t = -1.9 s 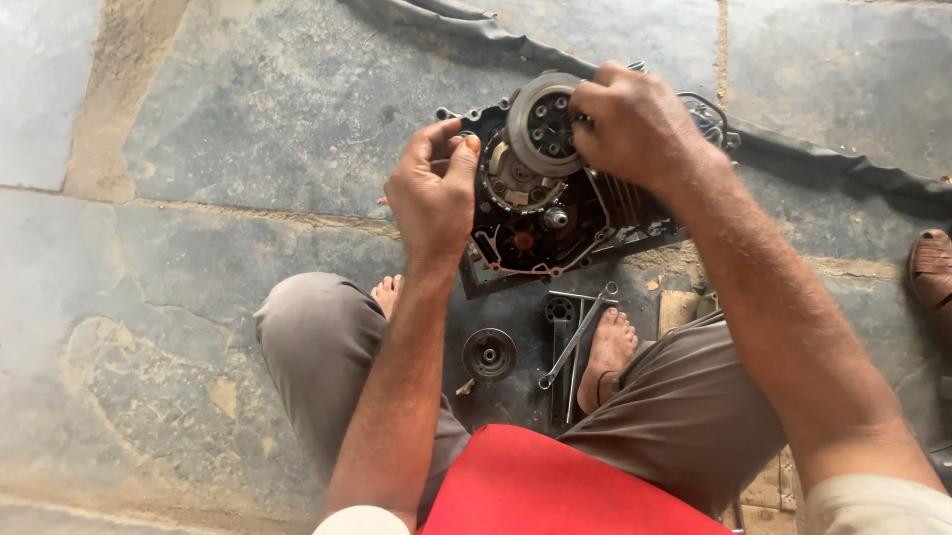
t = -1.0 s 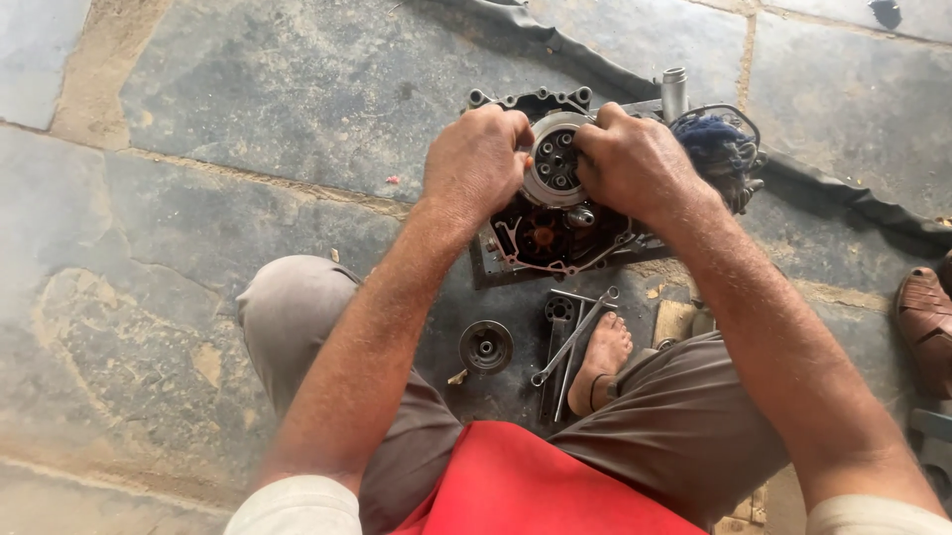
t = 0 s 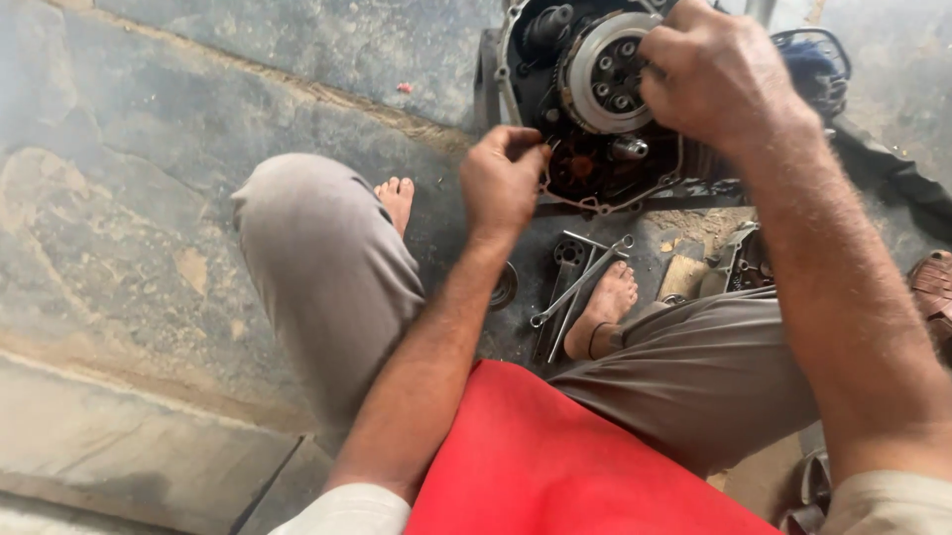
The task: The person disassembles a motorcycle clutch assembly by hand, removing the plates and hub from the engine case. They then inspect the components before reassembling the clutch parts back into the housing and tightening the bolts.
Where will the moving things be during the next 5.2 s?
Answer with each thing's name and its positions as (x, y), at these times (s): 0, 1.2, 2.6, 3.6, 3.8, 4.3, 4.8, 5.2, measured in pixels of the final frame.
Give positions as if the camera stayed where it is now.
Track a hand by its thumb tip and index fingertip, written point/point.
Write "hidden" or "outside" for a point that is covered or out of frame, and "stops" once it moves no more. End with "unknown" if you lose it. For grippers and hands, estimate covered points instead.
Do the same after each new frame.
left hand: (544, 144)/(537, 135) (596, 134)/(584, 126) (563, 91)/(561, 85) (559, 86)/(558, 80) (563, 118)/(558, 104) (596, 131)/(582, 114) (602, 134)/(587, 118) (603, 134)/(592, 125)
right hand: (646, 69)/(657, 56) (655, 58)/(663, 45) stops

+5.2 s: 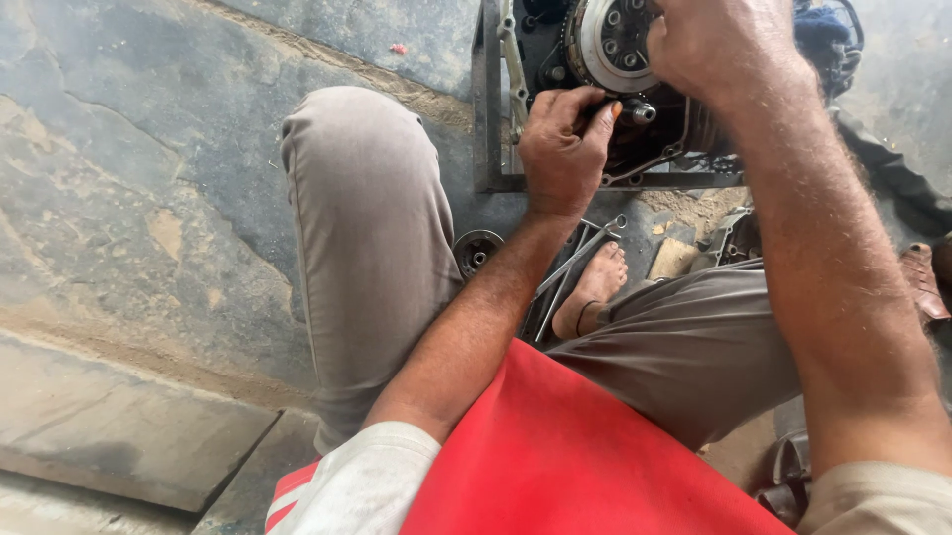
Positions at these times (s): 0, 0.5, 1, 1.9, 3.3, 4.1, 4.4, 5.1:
round silver clutch hub with plates: (622, 37) (623, 36) (623, 38) (625, 38) (630, 34) (636, 42) (643, 43) (647, 40)
left hand: (613, 106)/(602, 95) (610, 108)/(602, 96) (613, 106)/(604, 104) (589, 89)/(568, 78) (649, 94)/outside (562, 46)/(547, 26) (600, 37)/(584, 25) (609, 29)/(589, 29)
right hand: (668, 23)/(662, 2) (663, 23)/(661, 8) (653, 29)/(661, 11) (662, 29)/(661, 17) (666, 36)/(656, 21) (702, 53)/(698, 18) (684, 55)/(697, 16) (693, 63)/(707, 21)

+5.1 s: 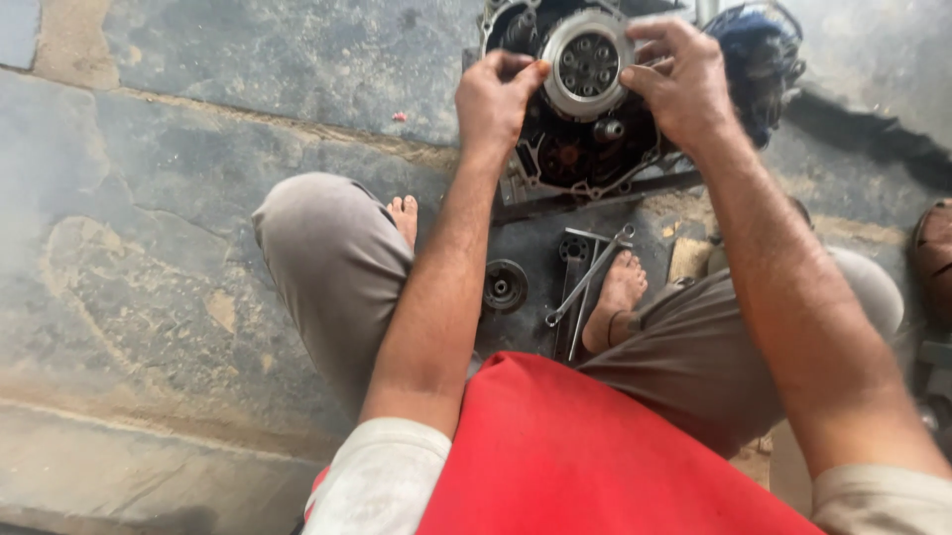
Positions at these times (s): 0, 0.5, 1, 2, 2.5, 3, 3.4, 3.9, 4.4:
round silver clutch hub with plates: (586, 65) (585, 65) (583, 67) (578, 67) (582, 78) (597, 77) (597, 75) (627, 81) (636, 71)
left hand: (546, 65)/(532, 67) (550, 53)/(537, 62) (555, 49)/(534, 62) (545, 72)/(522, 64) (528, 76)/(520, 74) (452, 63)/(484, 66) (431, 71)/(463, 76) (485, 81)/(496, 89) (518, 78)/(522, 84)
right hand: (631, 77)/(636, 39) (609, 54)/(625, 16) (612, 54)/(622, 18) unknown

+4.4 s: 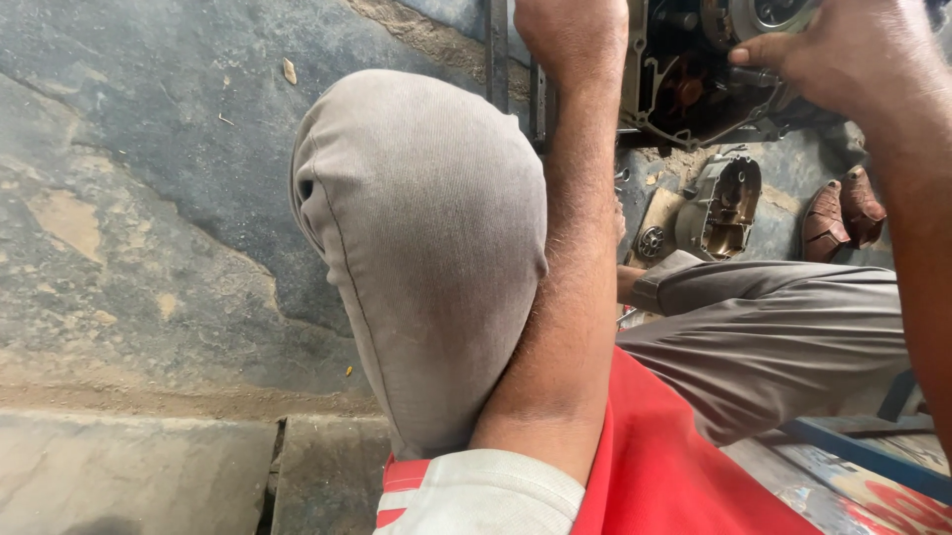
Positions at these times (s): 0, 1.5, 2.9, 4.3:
round silver clutch hub with plates: (771, 12) (767, 10) (775, 3) outside
right hand: (741, 57)/(790, 8) (732, 78)/outside unknown

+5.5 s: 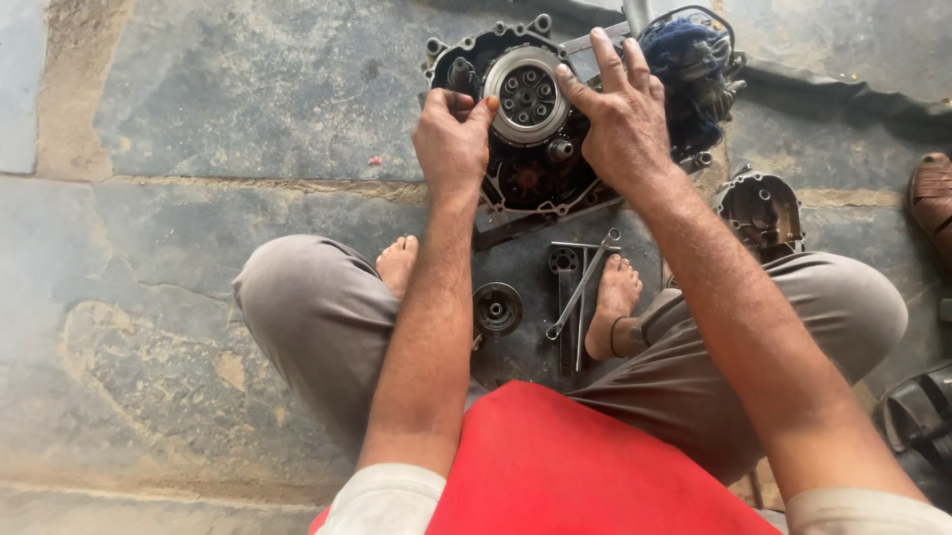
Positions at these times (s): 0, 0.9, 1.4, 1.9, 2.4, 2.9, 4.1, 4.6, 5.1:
round silver clutch hub with plates: (527, 95) (537, 95) (536, 96) (542, 95) (538, 97) (527, 97) (520, 94) (535, 102) (543, 82)
left hand: (495, 96)/(471, 106) (481, 117)/(476, 98) (494, 106)/(487, 106) (488, 111)/(487, 101) (486, 116)/(480, 103) (476, 113)/(469, 103) (560, 78)/(532, 55) (562, 100)/(542, 58) (535, 93)/(529, 60)
right hand: (609, 118)/(562, 82) (624, 120)/(576, 76) (541, 137)/(540, 127) (553, 125)/(549, 118) (594, 97)/(579, 67) (580, 105)/(560, 56) unknown

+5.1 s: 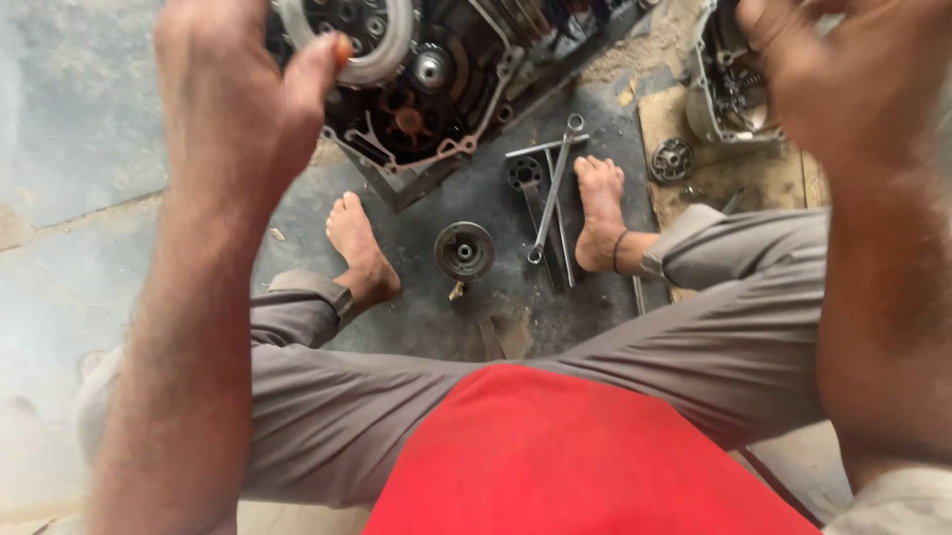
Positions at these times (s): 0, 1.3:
round silver clutch hub with plates: (345, 21) (368, 39)
left hand: (343, 43)/outside (290, 99)/(217, 68)
right hand: (818, 83)/(812, 61) (690, 24)/(698, 11)

